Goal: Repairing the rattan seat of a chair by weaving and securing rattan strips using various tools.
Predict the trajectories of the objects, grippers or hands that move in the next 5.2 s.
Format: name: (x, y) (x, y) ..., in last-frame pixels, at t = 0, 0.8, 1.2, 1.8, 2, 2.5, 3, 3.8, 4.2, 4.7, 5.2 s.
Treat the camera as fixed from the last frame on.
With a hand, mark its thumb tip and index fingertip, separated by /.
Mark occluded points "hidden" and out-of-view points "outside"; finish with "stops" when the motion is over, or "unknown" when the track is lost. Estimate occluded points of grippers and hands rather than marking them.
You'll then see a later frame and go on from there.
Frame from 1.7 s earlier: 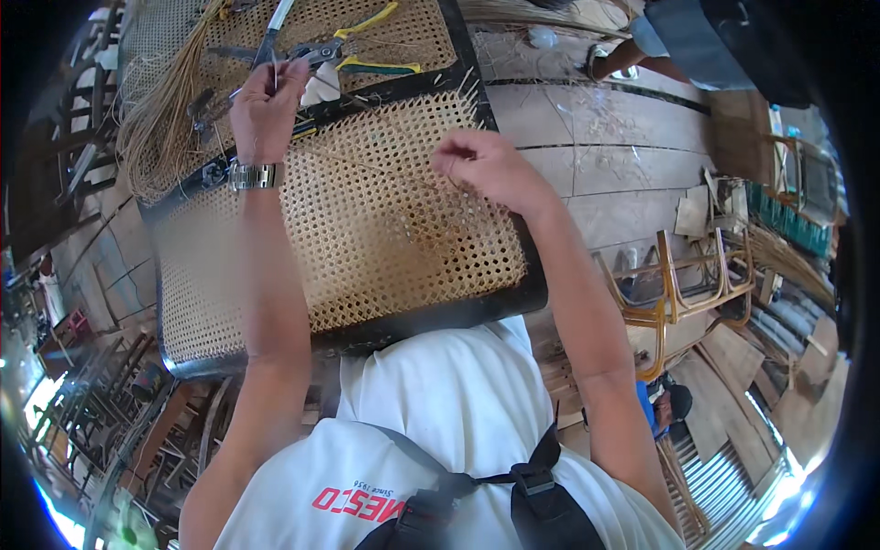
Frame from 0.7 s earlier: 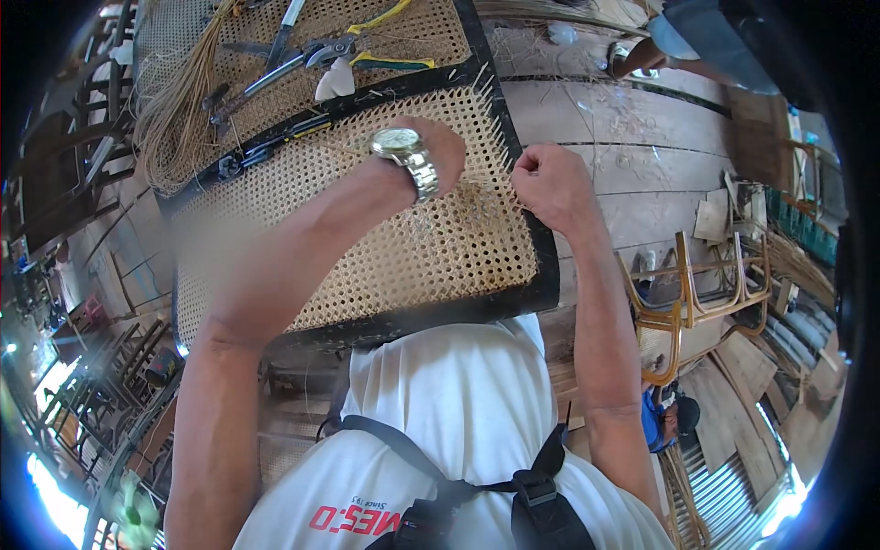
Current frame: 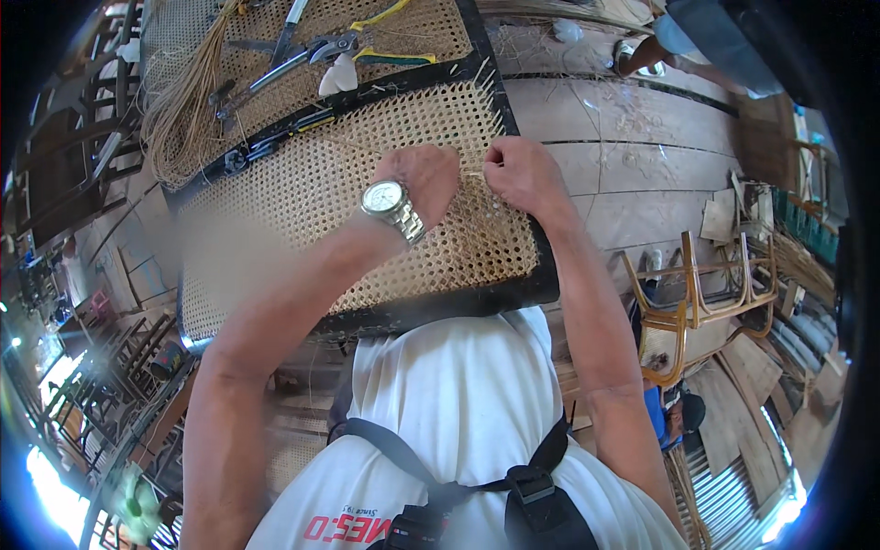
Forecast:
small metal blade tool: hidden hidden (446, 147) (443, 144) (442, 143) (438, 140) hidden hidden (432, 138) (344, 71) (425, 156)
thin rattan strand: (472, 172) (435, 160) (458, 168) (388, 122) (431, 71) (462, 167) (469, 169) (413, 143) (439, 159) (393, 122) (455, 161)
left hand: (446, 170)/(437, 170) (403, 141)/(365, 141) (442, 170)/(412, 157) (340, 93)/(319, 83) (336, 89)/(310, 84) (419, 136)/(407, 132) (427, 158)/(422, 153) (356, 118)/(337, 108) (425, 156)/(406, 145) (367, 106)/(322, 98) (419, 151)/(406, 151)
right hand: (494, 164)/(491, 164) (478, 169)/(486, 171) (472, 172)/(473, 168) (408, 143)/(417, 146) (454, 98)/(451, 103) (496, 159)/(498, 163) (498, 157)/(498, 161) (464, 173)/(474, 171) (465, 169)/(468, 165) (407, 136)/(412, 137) (482, 158)/(485, 164)

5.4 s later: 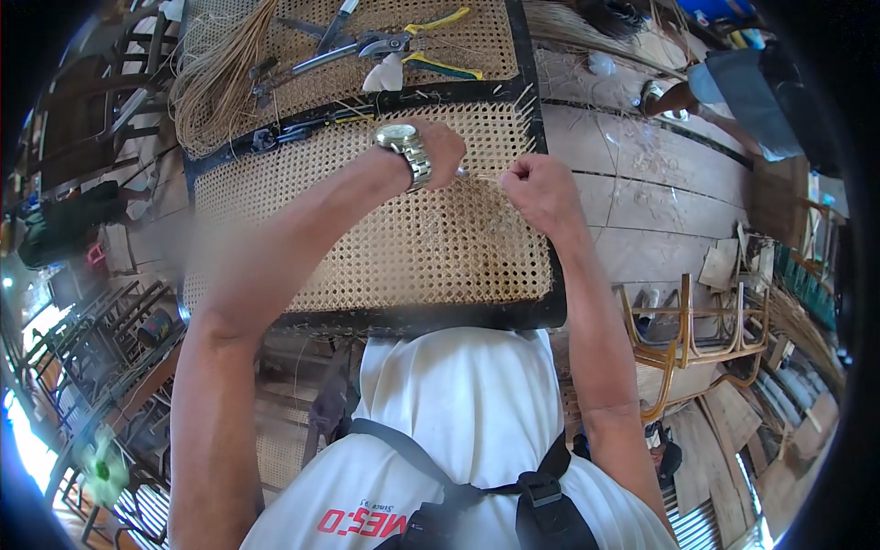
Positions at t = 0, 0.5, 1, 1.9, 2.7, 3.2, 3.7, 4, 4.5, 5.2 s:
small metal blade tool: (461, 170) (464, 171) (458, 166) (447, 158) (459, 160) hidden hidden hidden (431, 108) (440, 141)
thin rattan strand: (484, 179) (474, 175) (452, 150) (467, 164) (465, 163) (424, 116) (444, 130) (455, 139) (456, 138) (465, 139)
left hand: (444, 163)/(440, 160) (463, 160)/(444, 175) (422, 122)/(389, 117) (430, 152)/(418, 150) (459, 161)/(432, 168) (368, 86)/(355, 82) (456, 141)/(437, 129) (434, 113)/(432, 123) (438, 105)/(446, 124) (434, 137)/(419, 139)
right hand: (511, 176)/(514, 183) (489, 169)/(492, 173) (492, 181)/(501, 177) (486, 155)/(492, 158) (472, 164)/(484, 163) (471, 150)/(476, 146) (422, 108)/(424, 111) (470, 149)/(469, 140) (465, 151)/(471, 149) (471, 136)/(481, 142)

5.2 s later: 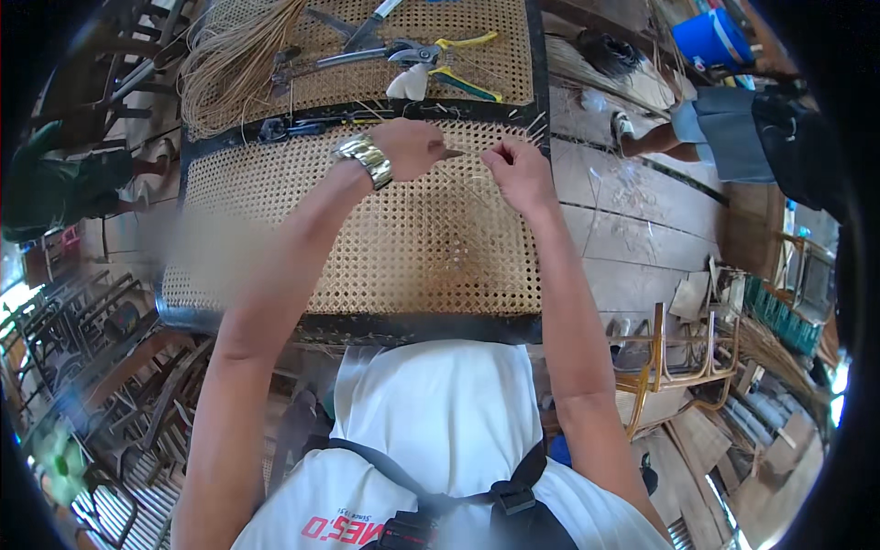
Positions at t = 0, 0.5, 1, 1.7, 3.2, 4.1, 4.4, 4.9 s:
small metal blade tool: (451, 154) hidden hidden hidden (420, 162) (421, 167) (425, 160) (431, 148)
thin rattan strand: (474, 155) (470, 174) (473, 180) (434, 152) (458, 168) (453, 171) (427, 143) (461, 155)
left hand: (447, 149)/(429, 150) (439, 160)/(426, 154) (442, 171)/(434, 172) (389, 116)/(372, 106) (453, 155)/(427, 174) (455, 165)/(421, 173) (324, 57)/(307, 57) (426, 141)/(411, 142)
right hand: (482, 152)/(489, 160) (493, 175)/(497, 183) (495, 169)/(499, 174) (477, 178)/(478, 183) (471, 163)/(478, 167) (468, 173)/(472, 175) (463, 172)/(465, 174) (473, 145)/(479, 151)

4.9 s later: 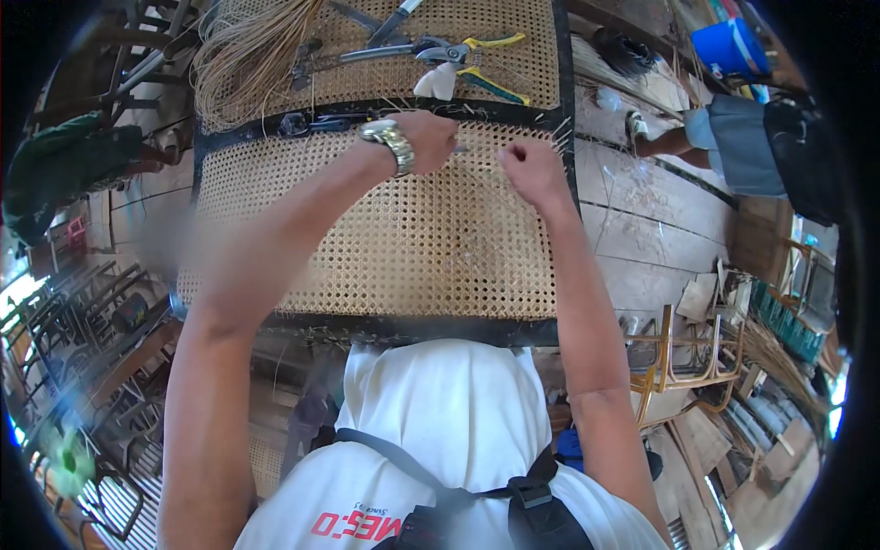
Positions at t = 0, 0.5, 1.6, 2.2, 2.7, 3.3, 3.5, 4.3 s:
small metal blade tool: (459, 150) hidden (421, 81) (422, 104) (423, 123) hidden hidden (402, 90)
thin rattan strand: (488, 158) (486, 165) hidden (457, 148) (478, 151) (480, 160) (477, 159) (433, 117)
left hand: (455, 143)/(438, 142) (461, 152)/(459, 147) (432, 93)/(407, 86) (431, 118)/(414, 110) (424, 122)/(400, 116) (452, 149)/(444, 143) (457, 157)/(446, 154) (401, 87)/(385, 89)
right hand: (501, 149)/(506, 155) (503, 164)/(504, 165) (486, 173)/(489, 172) (484, 168)/(486, 162) (490, 153)/(496, 159) (500, 156)/(500, 161) (490, 159)/(491, 164) (452, 136)/(452, 131)

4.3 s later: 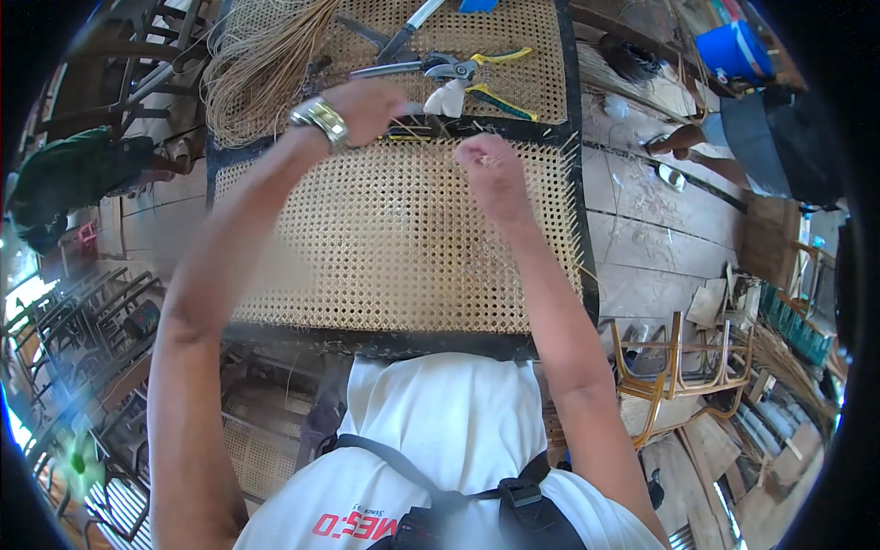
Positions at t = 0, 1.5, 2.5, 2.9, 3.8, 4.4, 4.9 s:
small metal blade tool: (410, 109) (467, 165) (423, 124) (451, 150) (462, 150) hidden hidden
thin rattan strand: (440, 135) (465, 169) (443, 153) (460, 151) (457, 153) (435, 131) (449, 148)
left hand: (408, 106)/(393, 107) (453, 163)/(441, 162) (409, 122)/(398, 123) (437, 143)/(426, 140) (447, 156)/(431, 148) (426, 103)/(409, 110) (429, 140)/(424, 134)
right hand: (460, 154)/(460, 149) (476, 168)/(485, 171) (465, 152)/(465, 146) (479, 145)/(485, 153) (470, 157)/(478, 159) (455, 158)/(460, 143) (466, 142)/(473, 148)

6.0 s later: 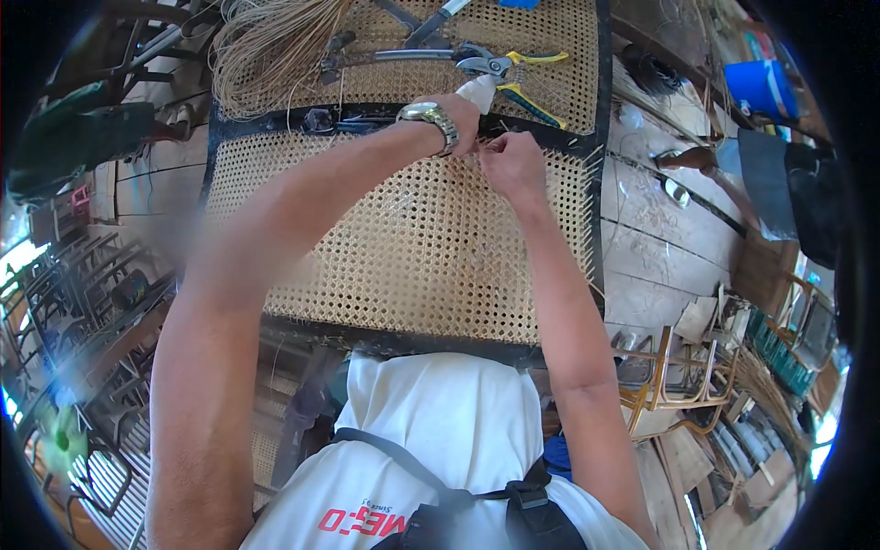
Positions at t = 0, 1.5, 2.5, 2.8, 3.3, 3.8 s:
small metal blade tool: hidden (472, 109) (391, 104) (366, 111) (475, 121) (441, 114)
thin rattan strand: (480, 146) (481, 136) (435, 140) (435, 140) (474, 144) (456, 133)
yellow-handled pruning shears: (510, 69) (510, 69) (507, 41) (492, 13) (498, 18) (498, 18)
small white wad: (477, 94) (477, 94) (467, 63) (458, 37) stops
left hand: (474, 146)/(448, 129) (479, 116)/(470, 108) (391, 130)/(381, 110) (375, 134)/(368, 112) (461, 119)/(464, 112) (435, 110)/(425, 106)
right hand: (485, 153)/(492, 154) (471, 125)/(471, 115) (469, 82)/(495, 57) (480, 50)/(514, 36) (496, 151)/(503, 142) (469, 125)/(476, 126)

